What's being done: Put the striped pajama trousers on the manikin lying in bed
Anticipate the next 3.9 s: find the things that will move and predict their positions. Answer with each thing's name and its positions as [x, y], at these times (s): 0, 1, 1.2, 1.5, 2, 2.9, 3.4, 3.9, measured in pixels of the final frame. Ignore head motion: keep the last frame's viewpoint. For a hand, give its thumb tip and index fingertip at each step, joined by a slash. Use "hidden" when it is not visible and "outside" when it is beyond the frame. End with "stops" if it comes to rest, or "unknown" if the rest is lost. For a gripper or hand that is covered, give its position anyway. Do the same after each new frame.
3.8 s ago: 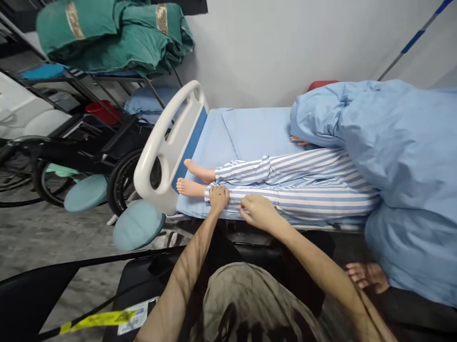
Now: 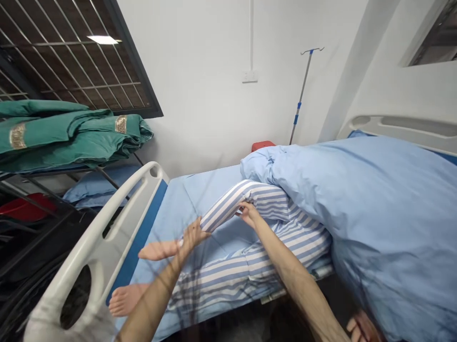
manikin leg in striped pajama trousers: [232, 199] [242, 196] [230, 196] [219, 214] [223, 203] [232, 193] [217, 222] [227, 198]
left hand: [210, 233]/[205, 221] [211, 237]/[212, 227] [183, 227]/[184, 218] [168, 225]/[174, 217] [176, 230]/[180, 220] [200, 229]/[200, 218] [168, 237]/[176, 224] [187, 229]/[189, 216]
right hand: [240, 205]/[241, 203] [249, 199]/[249, 197] [240, 203]/[241, 202] [228, 215]/[228, 217] [233, 205]/[234, 205] [242, 192]/[243, 191] [228, 219]/[229, 220] [246, 192]/[244, 193]

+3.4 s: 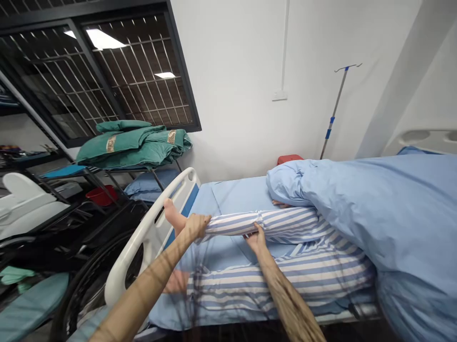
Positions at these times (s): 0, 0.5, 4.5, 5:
manikin leg in striped pajama trousers: [246, 223] [256, 202] [255, 258] [255, 258]
manikin leg in striped pajama trousers: [253, 284] [253, 284] [298, 237] [303, 247]
left hand: [202, 231]/[209, 221] [218, 227]/[220, 216] [264, 280]/[264, 262] unknown
right hand: [254, 224]/[254, 226] [274, 200]/[272, 201] [341, 282]/[329, 261] [328, 277]/[322, 264]

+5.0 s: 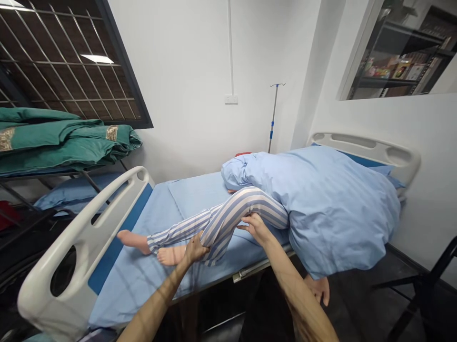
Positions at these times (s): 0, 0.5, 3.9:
manikin leg in striped pajama trousers: [234, 209] [219, 222] [209, 242]
right hand: [243, 219]/[241, 213] [223, 227]/[227, 225] [211, 249]/[212, 249]

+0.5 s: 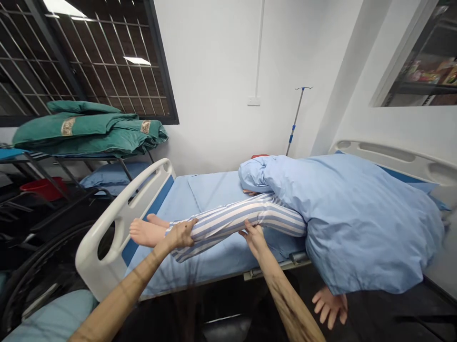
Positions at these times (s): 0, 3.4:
manikin leg in striped pajama trousers: [239, 218] [226, 236]
left hand: [189, 242]/[197, 220] [183, 257]/[189, 246]
right hand: [245, 222]/[247, 222] [228, 242]/[229, 243]

